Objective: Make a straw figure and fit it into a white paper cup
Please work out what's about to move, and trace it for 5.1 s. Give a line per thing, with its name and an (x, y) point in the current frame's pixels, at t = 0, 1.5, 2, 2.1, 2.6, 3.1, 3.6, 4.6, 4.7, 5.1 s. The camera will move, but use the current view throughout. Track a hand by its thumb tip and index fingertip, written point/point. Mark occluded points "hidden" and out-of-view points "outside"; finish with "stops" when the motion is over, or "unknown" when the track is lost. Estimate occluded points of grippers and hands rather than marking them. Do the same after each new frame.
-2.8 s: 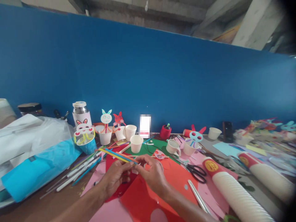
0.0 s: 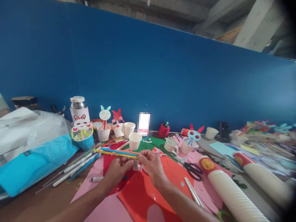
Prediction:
roll of clear tape: hidden (133, 173) (131, 172) (130, 173) (130, 172) (129, 172) (130, 170) (127, 172) stops
right hand: (138, 153)/(139, 156) (140, 158)/(139, 160) (138, 156)/(138, 159) (138, 156)/(137, 159) (142, 152)/(135, 155) (137, 157)/(135, 160) (139, 156)/(137, 158) (139, 157)/(137, 158) (138, 158)/(136, 159) (136, 160)/(134, 160)

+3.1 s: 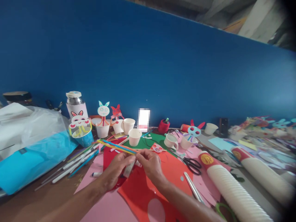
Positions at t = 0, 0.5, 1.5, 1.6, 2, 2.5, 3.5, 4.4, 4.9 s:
left hand: (136, 157)/(139, 155) (138, 162)/(138, 157) (133, 160)/(135, 157) (133, 158)/(135, 157) (133, 150)/(133, 159) (132, 152)/(133, 157) unknown

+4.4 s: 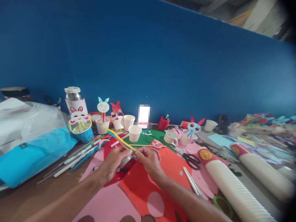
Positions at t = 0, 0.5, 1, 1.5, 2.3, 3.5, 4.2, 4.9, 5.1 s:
bundle of yellow and blue straws: (122, 141) (123, 141) (121, 142) (120, 140) (123, 139) (122, 142) (116, 144) (118, 141) (117, 140)
left hand: (133, 151)/(133, 151) (133, 151)/(130, 152) (133, 151)/(132, 154) (136, 151)/(135, 153) (135, 159)/(135, 155) (133, 157)/(135, 154) (134, 150)/(134, 154) (134, 150)/(134, 151) (136, 153)/(135, 154)
right hand: (135, 152)/(136, 156) (135, 153)/(135, 155) (136, 153)/(137, 156) (135, 151)/(137, 156) (139, 150)/(140, 155) (138, 151)/(139, 154) (136, 153)/(137, 154) (136, 150)/(134, 150) (136, 152)/(135, 154)

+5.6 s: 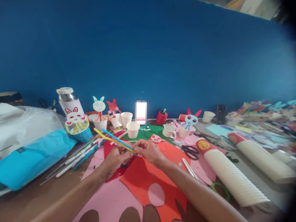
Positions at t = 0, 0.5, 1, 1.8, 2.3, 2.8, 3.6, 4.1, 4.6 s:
bundle of yellow and blue straws: (116, 140) (121, 138) (126, 135) (120, 138) (121, 135) (119, 137) (123, 136) (128, 137) (129, 137)
left hand: (135, 154)/(135, 151) (135, 156)/(136, 150) (131, 159)/(134, 152) (134, 151)/(133, 153) (132, 147)/(131, 151) (131, 148)/(131, 150) (133, 153)/(135, 155) (134, 156)/(133, 160) (135, 156)/(135, 160)
right hand: (133, 149)/(133, 149) (134, 152)/(135, 151) (137, 148)/(138, 148) (136, 149)/(132, 147) (137, 143)/(131, 146) (132, 148)/(134, 153) (133, 149)/(130, 148) (136, 150)/(135, 152) (136, 151)/(134, 153)

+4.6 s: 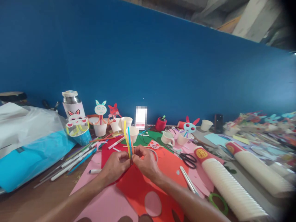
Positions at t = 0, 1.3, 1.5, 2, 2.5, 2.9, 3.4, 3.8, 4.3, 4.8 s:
bundle of yellow and blue straws: (129, 141) (129, 142) (132, 142) (132, 144) (131, 144) (130, 145) (121, 135) (121, 137) (119, 140) (119, 139)
left hand: (134, 161)/(133, 166) (131, 161)/(130, 167) (131, 162)/(131, 167) (131, 165)/(132, 168) (129, 165)/(130, 169) (130, 164)/(129, 168) (129, 152)/(129, 157) (130, 150)/(130, 154) stops
right hand: (134, 156)/(133, 158) (133, 152)/(131, 150) (134, 151)/(133, 151) (135, 151)/(135, 153) (138, 148)/(138, 151) (136, 147)/(136, 150) (131, 152)/(131, 157) (129, 155)/(130, 159) (132, 154)/(134, 160) (135, 154)/(135, 159)

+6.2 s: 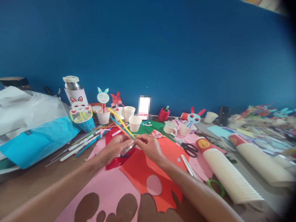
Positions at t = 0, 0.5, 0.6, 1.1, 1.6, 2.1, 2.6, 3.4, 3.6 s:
roll of clear tape: (126, 149) (131, 147) (131, 147) (133, 146) (126, 149) (124, 150) (123, 149) (122, 149) (120, 146)
left hand: (137, 142)/(137, 142) (136, 148)/(138, 140) (136, 148)/(139, 140) (136, 150)/(139, 140) (134, 139)/(133, 142) (134, 139)/(133, 140) (132, 139)/(131, 141) (131, 138)/(131, 140) (127, 134)/(128, 137)
right hand: (135, 140)/(133, 141) (138, 138)/(138, 141) (138, 138)/(138, 140) (141, 136)/(140, 139) (139, 135)/(135, 141) (136, 140)/(136, 144) (133, 143)/(133, 145) (137, 138)/(138, 144) (138, 140)/(137, 146)

